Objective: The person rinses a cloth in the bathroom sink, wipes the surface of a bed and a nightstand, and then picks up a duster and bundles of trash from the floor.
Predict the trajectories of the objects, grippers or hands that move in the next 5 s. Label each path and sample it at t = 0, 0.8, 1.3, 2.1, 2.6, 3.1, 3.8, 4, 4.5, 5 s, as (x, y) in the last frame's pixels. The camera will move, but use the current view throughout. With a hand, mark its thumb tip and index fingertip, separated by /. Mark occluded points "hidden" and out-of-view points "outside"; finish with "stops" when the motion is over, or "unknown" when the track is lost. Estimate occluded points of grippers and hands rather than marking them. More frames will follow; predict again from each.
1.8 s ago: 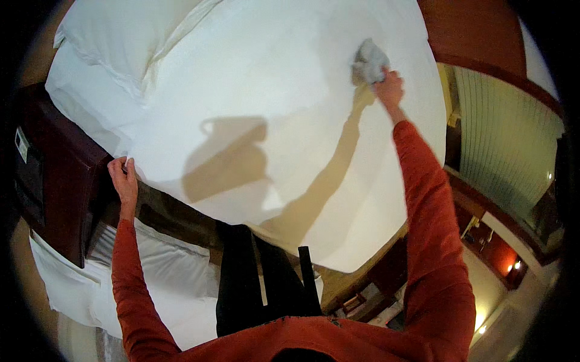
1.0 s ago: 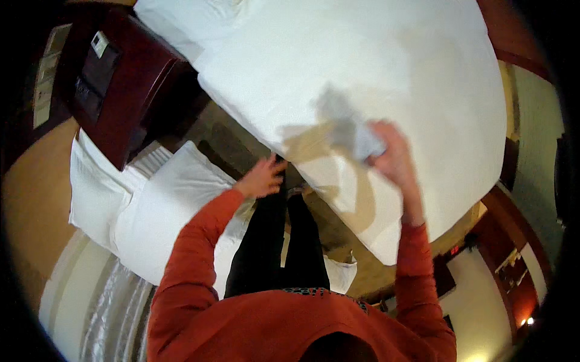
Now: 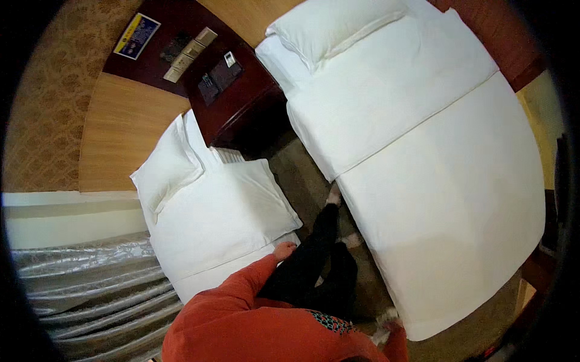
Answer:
light grey cloth: (388, 324) (383, 221) (401, 358) (383, 272) (361, 91) (168, 51) (105, 69) (110, 60) outside (150, 68)
left hand: (294, 244)/(295, 245) (277, 233)/(277, 231) (306, 271)/(307, 267) (262, 269)/(265, 270) (271, 260)/(265, 257) (253, 246)/(259, 245) (242, 223)/(249, 222) (239, 209)/(247, 209) (221, 210)/(226, 210) (236, 221)/(242, 223)
right hand: (384, 315)/(392, 303) (378, 232)/(379, 228) (397, 361)/(399, 361) (395, 269)/(393, 260) (399, 128)/(381, 109) (166, 63)/(168, 50) (114, 68)/(102, 73) (119, 57)/(106, 62) outside (154, 65)/(150, 67)

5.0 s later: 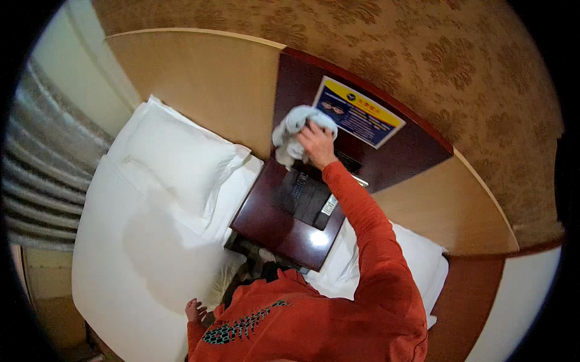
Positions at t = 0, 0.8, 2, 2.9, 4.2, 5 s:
light grey cloth: (299, 132) (279, 149) (105, 361) outside hidden hidden
left hand: (193, 300)/(194, 298) (236, 338)/(238, 336) outside outside unknown
right hand: (305, 139)/(301, 134) (285, 156)/(274, 148) (106, 360)/(103, 357) outside unknown

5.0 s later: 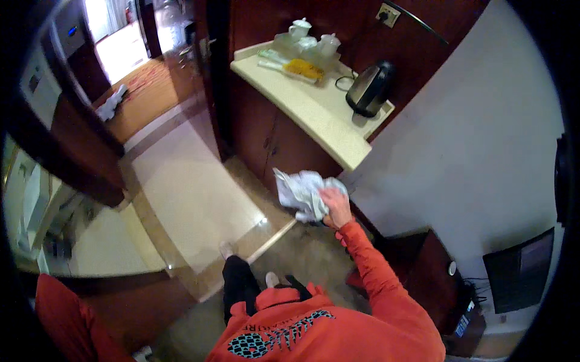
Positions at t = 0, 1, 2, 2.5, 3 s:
light grey cloth: (308, 194) (321, 112) (115, 116) (102, 82) (116, 74)
yellow duster brush with white handle: (295, 69) (297, 66) (124, 76) (108, 57) (129, 47)
left hand: (247, 293)/(251, 291) (263, 69)/(267, 65) (119, 113)/(119, 112) (96, 77)/(96, 77) unknown
right hand: (326, 212)/(320, 197) (311, 129)/(324, 119) (120, 103)/(122, 112) (106, 73)/(105, 81) (125, 65)/(124, 71)

